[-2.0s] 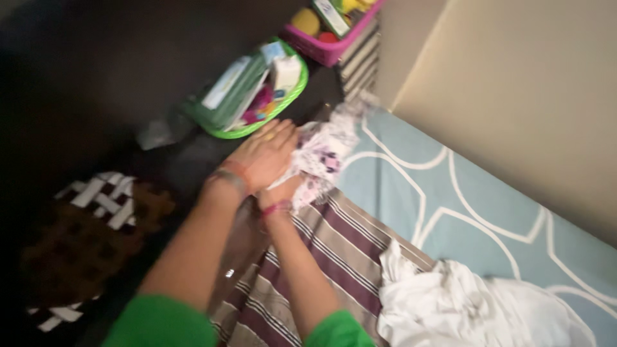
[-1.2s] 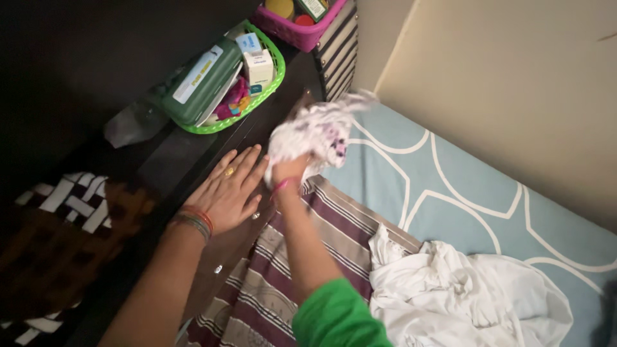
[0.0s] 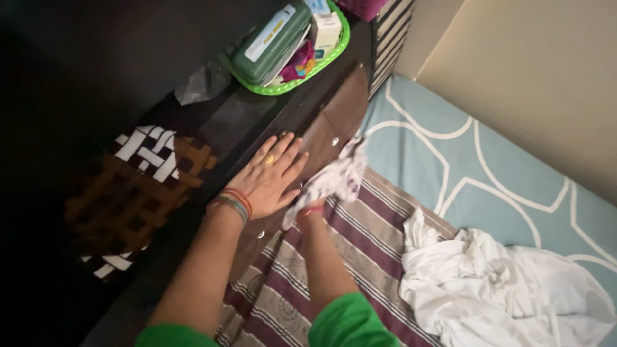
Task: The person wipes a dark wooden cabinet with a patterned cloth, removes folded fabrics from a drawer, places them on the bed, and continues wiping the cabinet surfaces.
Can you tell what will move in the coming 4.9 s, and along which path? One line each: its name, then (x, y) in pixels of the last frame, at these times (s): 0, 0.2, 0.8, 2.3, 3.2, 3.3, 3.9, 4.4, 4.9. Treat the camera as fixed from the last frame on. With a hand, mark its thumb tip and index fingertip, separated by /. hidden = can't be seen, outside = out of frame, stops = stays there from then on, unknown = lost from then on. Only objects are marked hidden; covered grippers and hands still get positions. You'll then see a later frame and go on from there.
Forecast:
white cloth with purple pattern: (333, 180) (321, 197) (320, 206) (220, 309) (188, 328) (188, 323) (189, 314) (202, 309) (204, 284)
left hand: (296, 191)/(303, 153) (298, 191)/(301, 154) (294, 196)/(298, 162) (143, 342)/(151, 324) (187, 317)/(172, 267) (180, 312)/(167, 266) (166, 285)/(160, 250) (185, 269)/(177, 236) (194, 262)/(160, 250)
right hand: (312, 173)/(315, 164) (292, 190)/(297, 180) (279, 219)/(282, 204) outside/(189, 343) (189, 296)/(180, 283) (191, 282)/(185, 268) (221, 204)/(242, 187) (229, 201)/(250, 187) (201, 268)/(199, 230)

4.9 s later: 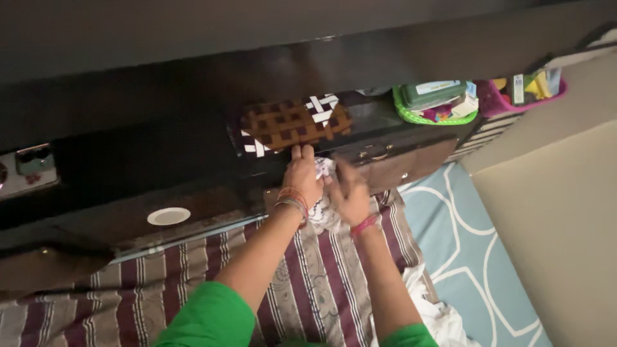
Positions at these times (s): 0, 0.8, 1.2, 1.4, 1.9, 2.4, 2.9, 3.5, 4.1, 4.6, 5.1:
white cloth with purple pattern: (324, 193) (347, 185) (345, 183) (333, 185) (349, 200) (350, 195) (328, 213) (358, 188) (364, 200) (367, 191) (361, 192)
left hand: (324, 176)/(311, 155) (316, 160)/(311, 152) (320, 164)/(316, 165) (318, 165)/(322, 155) (303, 195)/(309, 186) (343, 169)/(350, 150) (349, 173)/(354, 146) (346, 173)/(351, 150) (345, 173)/(350, 150) (347, 173)/(350, 149) (340, 179)/(349, 155)
right hand: (332, 181)/(343, 158) (325, 190)/(331, 185) (339, 196)/(330, 179) (352, 183)/(355, 163) (379, 171)/(382, 155) (336, 181)/(344, 168) (338, 188)/(339, 173) (350, 179)/(357, 165) (392, 169)/(400, 155) (384, 175)/(392, 157) (374, 175)/(387, 154)

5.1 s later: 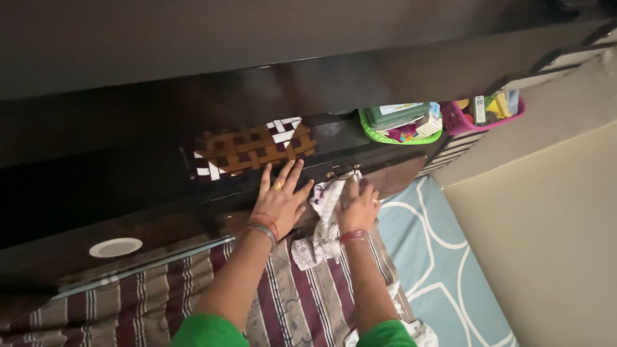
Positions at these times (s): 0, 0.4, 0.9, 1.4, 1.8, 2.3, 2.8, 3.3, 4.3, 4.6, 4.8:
white cloth with purple pattern: (326, 217) (358, 210) (356, 191) (311, 224) (326, 227) (328, 227) (329, 234) (293, 261) (302, 217) (305, 217) (307, 214)
dark wooden cabinet door with brown padding: (333, 195) (333, 195) (333, 195) (333, 195) (333, 195) (333, 195) (333, 195) (333, 195) (333, 195) (327, 208) (329, 208)
left hand: (302, 206)/(312, 181) (289, 199)/(312, 177) (293, 206)/(313, 176) (300, 200)/(307, 191) (299, 201)/(304, 195) (301, 202)/(298, 201) (309, 193)/(317, 173) (283, 207)/(281, 199) (284, 224)/(299, 190) (289, 217)/(297, 181) (291, 212)/(296, 180)
right hand: (340, 199)/(353, 177) (418, 161)/(423, 157) (358, 185)/(365, 166) (327, 194)/(331, 182) (327, 174)/(331, 172) (330, 174)/(332, 170) (308, 192)/(325, 183) (266, 215)/(270, 207) (341, 176)/(343, 174) (337, 177)/(338, 176) (339, 189)/(339, 183)

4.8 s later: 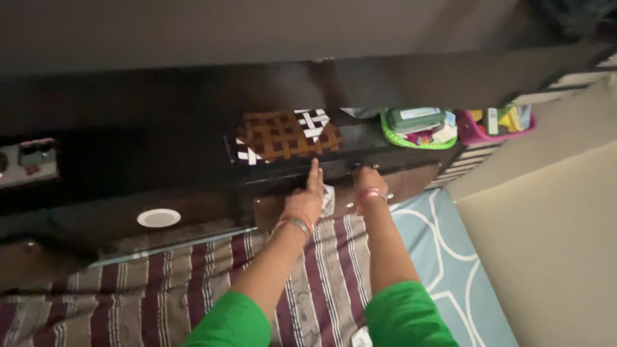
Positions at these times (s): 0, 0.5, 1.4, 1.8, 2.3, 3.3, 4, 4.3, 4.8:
white cloth with purple pattern: (327, 201) (334, 223) (346, 275) (354, 238) (338, 239) (306, 227) (310, 228) (311, 228) (337, 219)
dark wooden cabinet door with brown padding: (347, 190) (357, 201) (368, 229) (364, 244) stops
left hand: (313, 198)/(319, 171) (329, 215)/(327, 205) (350, 239)/(348, 233) (363, 206)/(368, 196) (338, 227)/(335, 226) (277, 249)/(282, 219) (277, 239)/(280, 234) (275, 235)/(278, 229) (308, 246)/(309, 232)
right hand: (357, 185)/(357, 180) (361, 203)/(363, 202) (372, 285)/(373, 275) (360, 264)/(359, 261) (352, 221)/(346, 214) (294, 249)/(297, 222) (297, 257)/(297, 237) (315, 249)/(313, 235) (317, 221)/(314, 204)

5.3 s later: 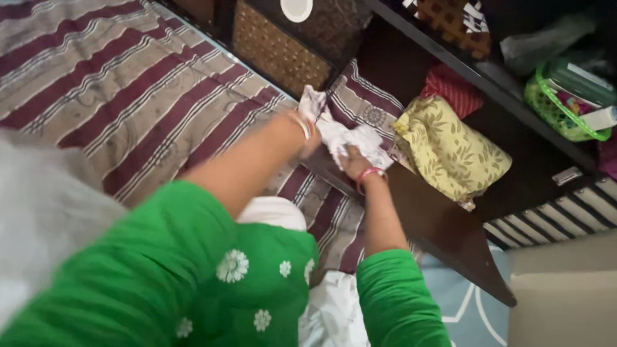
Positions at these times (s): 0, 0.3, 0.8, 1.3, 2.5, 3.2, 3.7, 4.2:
white cloth with purple pattern: (345, 138) (382, 169) (375, 163) (373, 158) (315, 152) (348, 167) (447, 248) (346, 157)
left hand: (309, 145)/(329, 127) (299, 112)/(316, 94) (291, 141)/(297, 128) (305, 172)/(299, 159) (322, 162)/(322, 160) (353, 175)/(351, 150) (355, 172)/(348, 152) (355, 168)/(350, 155)
right hand: (342, 158)/(348, 149) (374, 183)/(389, 179) (357, 173)/(368, 166) (358, 172)/(367, 164) (327, 165)/(331, 153) (343, 175)/(355, 166) (433, 232)/(450, 226) (332, 173)/(340, 160)

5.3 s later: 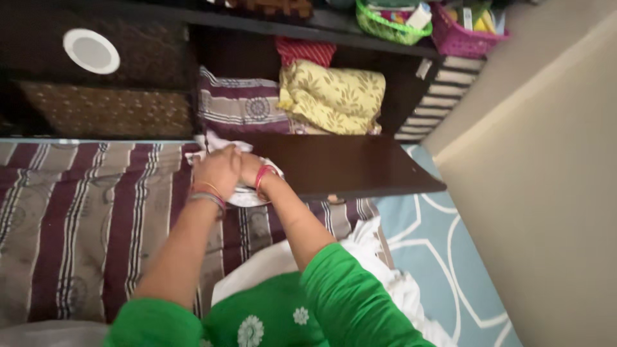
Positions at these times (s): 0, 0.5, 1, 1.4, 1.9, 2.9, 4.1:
white cloth with purple pattern: (236, 169) (264, 164) (300, 159) (335, 153) (359, 152) (368, 155) (368, 143)
left hand: (240, 152)/(237, 151) (289, 166)/(281, 161) (338, 168)/(333, 160) (343, 172)/(334, 155) (352, 179)/(343, 158) (365, 181)/(340, 161) (369, 179)/(341, 169)
right hand: (226, 167)/(229, 168) (262, 179)/(262, 167) (312, 180)/(314, 172) (327, 163)/(333, 153) (349, 158)/(358, 150) (365, 161)/(372, 150) (363, 146)/(376, 137)

